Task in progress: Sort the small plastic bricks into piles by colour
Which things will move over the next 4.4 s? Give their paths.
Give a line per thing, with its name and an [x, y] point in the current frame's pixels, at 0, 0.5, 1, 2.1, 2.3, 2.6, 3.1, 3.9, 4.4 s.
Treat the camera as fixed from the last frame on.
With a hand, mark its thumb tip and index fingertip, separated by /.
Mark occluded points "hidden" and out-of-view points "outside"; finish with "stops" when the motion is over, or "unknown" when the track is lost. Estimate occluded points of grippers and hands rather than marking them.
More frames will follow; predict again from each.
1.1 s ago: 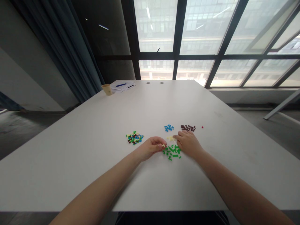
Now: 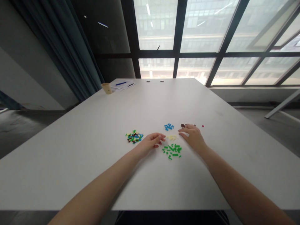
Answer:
small cream brick: hidden hidden hidden [163, 134] [165, 137] [165, 140] [167, 141] [178, 136] hidden
left hand: [163, 136]/[165, 138] [151, 126]/[153, 127] [137, 132]/[139, 131] [161, 135]/[162, 132] [164, 138]/[163, 135] [165, 140]/[163, 136] [166, 142]/[164, 135] [160, 134]/[160, 130] [133, 127]/[135, 126]
right hand: [179, 133]/[178, 132] [182, 132]/[179, 132] [187, 129]/[186, 133] [183, 132]/[183, 138] [182, 133]/[183, 139] [181, 133]/[182, 139] [174, 143]/[170, 140] [180, 137]/[179, 136] [188, 130]/[187, 133]

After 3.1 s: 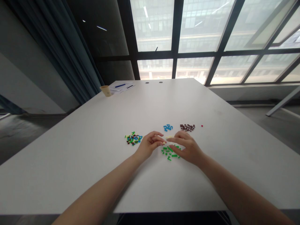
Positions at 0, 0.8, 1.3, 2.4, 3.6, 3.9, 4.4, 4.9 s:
small cream brick: [165, 142] [177, 137] hidden hidden hidden hidden hidden hidden
green brick: hidden hidden hidden [153, 135] [163, 145] [165, 148] [179, 143] [180, 146]
left hand: [164, 143]/[162, 137] [158, 136]/[158, 132] [132, 129]/[133, 128] [153, 134]/[153, 133] [161, 142]/[166, 147] [163, 145]/[168, 149] [155, 133]/[159, 135] [141, 123]/[143, 124]
right hand: [171, 145]/[167, 141] [179, 138]/[178, 137] [186, 130]/[186, 133] [186, 131]/[185, 134] [173, 146]/[171, 144] [168, 150]/[163, 147] [180, 142]/[178, 142] [183, 143]/[180, 145]

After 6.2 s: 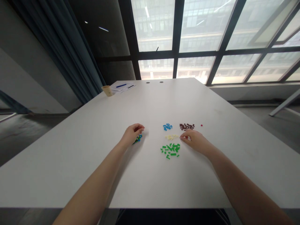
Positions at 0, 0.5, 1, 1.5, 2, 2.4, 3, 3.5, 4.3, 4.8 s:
small cream brick: [143, 129] [160, 140] [163, 140] [169, 139] [179, 138] [179, 138] hidden hidden hidden hidden
left hand: [144, 130]/[144, 130] [161, 138]/[159, 137] [164, 140]/[161, 139] [158, 133]/[157, 135] [157, 133]/[156, 134] [154, 131]/[152, 132] [133, 133]/[134, 132] [127, 133]/[129, 132] [129, 135]/[130, 132] [153, 133]/[151, 129]
right hand: [182, 137]/[180, 140] [178, 138]/[177, 141] [167, 145]/[166, 143] [171, 141]/[169, 141] [180, 138]/[180, 138] [180, 137]/[180, 138] [184, 129]/[185, 134] [184, 130]/[185, 134] [183, 131]/[185, 136] [180, 134]/[182, 139]

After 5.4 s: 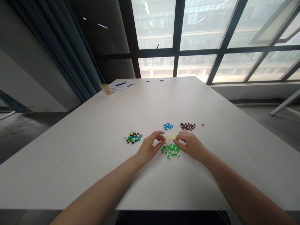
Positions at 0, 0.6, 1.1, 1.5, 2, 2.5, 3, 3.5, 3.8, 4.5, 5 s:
small cream brick: [165, 141] [167, 142] [181, 136] [179, 138] hidden hidden hidden hidden hidden hidden hidden
small green brick: [125, 137] [125, 137] [125, 137] [125, 137] [126, 137] [126, 137] [150, 134] [166, 144] [167, 146] [174, 145] [182, 148]
left hand: [165, 142]/[164, 134] [165, 143]/[165, 134] [161, 138]/[162, 132] [158, 136]/[159, 131] [130, 130]/[133, 130] [126, 138]/[126, 137] [150, 135]/[149, 133] [167, 146]/[166, 145] [168, 147]/[167, 146] [168, 146]/[167, 145] [162, 139]/[160, 138]
right hand: [174, 140]/[177, 146] [170, 144]/[168, 143] [182, 135]/[182, 136] [181, 137]/[181, 138] [186, 130]/[186, 133] [186, 130]/[186, 134] [184, 132]/[185, 135] [180, 136]/[180, 140] [179, 136]/[178, 140] [176, 146]/[174, 147] [184, 148]/[183, 150]

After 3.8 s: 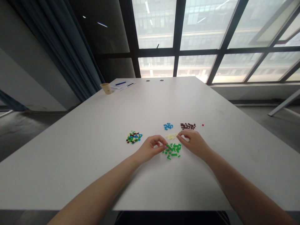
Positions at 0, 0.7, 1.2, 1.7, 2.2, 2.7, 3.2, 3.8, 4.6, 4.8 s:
small green brick: [167, 146] [174, 145] [182, 148] hidden hidden hidden hidden hidden hidden hidden
small cream brick: hidden hidden hidden hidden hidden hidden hidden [133, 130] [163, 140] [166, 141]
left hand: [168, 147]/[167, 146] [168, 146]/[167, 145] [162, 138]/[160, 138] [127, 132]/[129, 131] [128, 135]/[131, 134] [128, 135]/[129, 136] [129, 135]/[129, 135] [133, 132]/[132, 132] [163, 141]/[164, 135] [165, 144]/[166, 138]
right hand: [179, 136]/[178, 140] [177, 146]/[174, 147] [184, 148]/[183, 150] [184, 140]/[189, 146] [184, 140]/[188, 146] [184, 141]/[189, 146] [183, 142]/[190, 147] [184, 141]/[189, 147] [174, 142]/[174, 142] [170, 144]/[168, 142]

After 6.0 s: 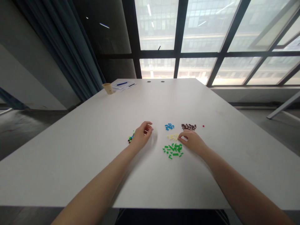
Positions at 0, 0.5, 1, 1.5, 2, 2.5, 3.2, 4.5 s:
small cream brick: hidden hidden [137, 130] [162, 136] [168, 143] [169, 141] [181, 138] hidden
left hand: [151, 129]/[152, 125] [136, 130]/[137, 130] [138, 130]/[137, 131] [162, 136]/[161, 136] [168, 142]/[168, 143] [170, 141]/[168, 143] [163, 135]/[164, 136] [140, 130]/[141, 130]
right hand: [179, 138]/[179, 140] [186, 132]/[191, 137] [186, 133]/[191, 138] [185, 133]/[190, 138] [182, 134]/[183, 138] [171, 143]/[169, 143] [182, 138]/[181, 138] [188, 131]/[187, 133]

